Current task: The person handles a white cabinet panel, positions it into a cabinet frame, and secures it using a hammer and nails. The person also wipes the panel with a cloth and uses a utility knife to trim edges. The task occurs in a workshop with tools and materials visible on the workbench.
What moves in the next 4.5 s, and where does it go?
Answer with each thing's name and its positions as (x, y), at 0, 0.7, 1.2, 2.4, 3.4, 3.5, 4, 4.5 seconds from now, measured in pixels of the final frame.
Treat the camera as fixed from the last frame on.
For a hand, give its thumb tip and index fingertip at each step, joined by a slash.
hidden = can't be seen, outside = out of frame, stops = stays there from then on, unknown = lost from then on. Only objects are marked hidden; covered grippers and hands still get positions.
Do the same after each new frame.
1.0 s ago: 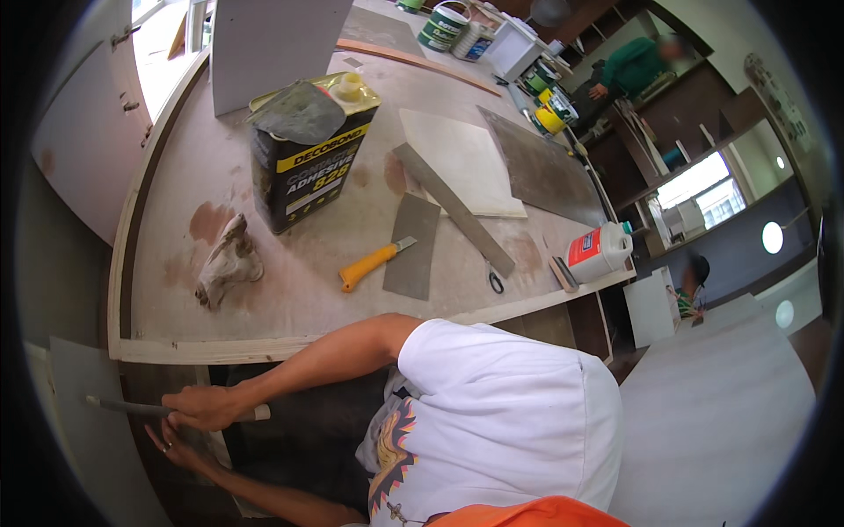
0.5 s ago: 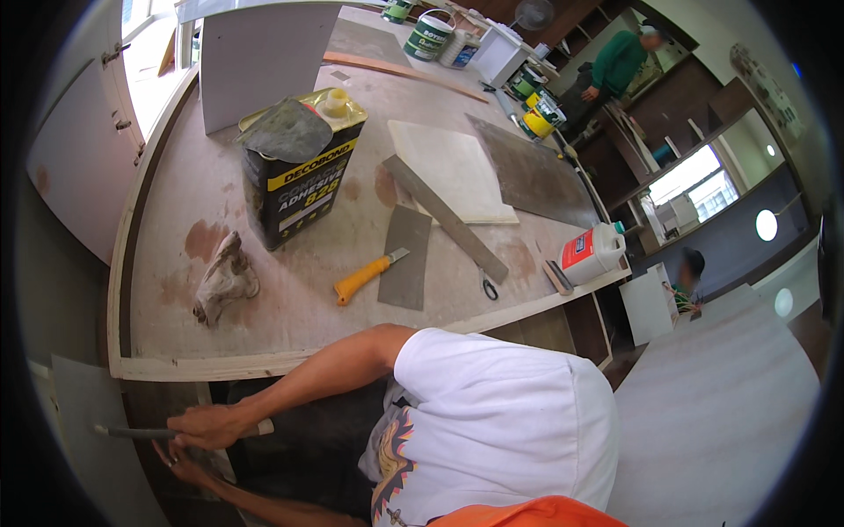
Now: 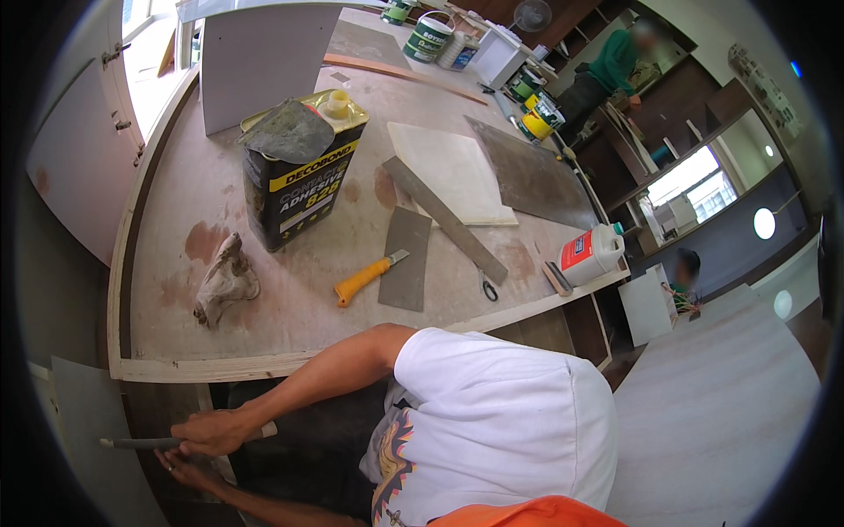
long metal file with pale wooden handle: (182, 441) (185, 447) (186, 448) (188, 451) (170, 413) (170, 413) (172, 413) (172, 427)
left hand: (164, 450)/(156, 444) (169, 447)/(169, 437) (172, 447)/(164, 436) (171, 447)/(160, 442) (187, 456)/(163, 434) (189, 451)/(164, 432) (197, 455)/(171, 435) (196, 486)/(170, 458)
right hand: (188, 452)/(192, 445) (192, 457)/(195, 450) (191, 457)/(196, 450) (194, 459)/(195, 450) (167, 427)/(182, 430) (165, 424)/(184, 430) (161, 416)/(192, 430) (171, 450)/(182, 450)

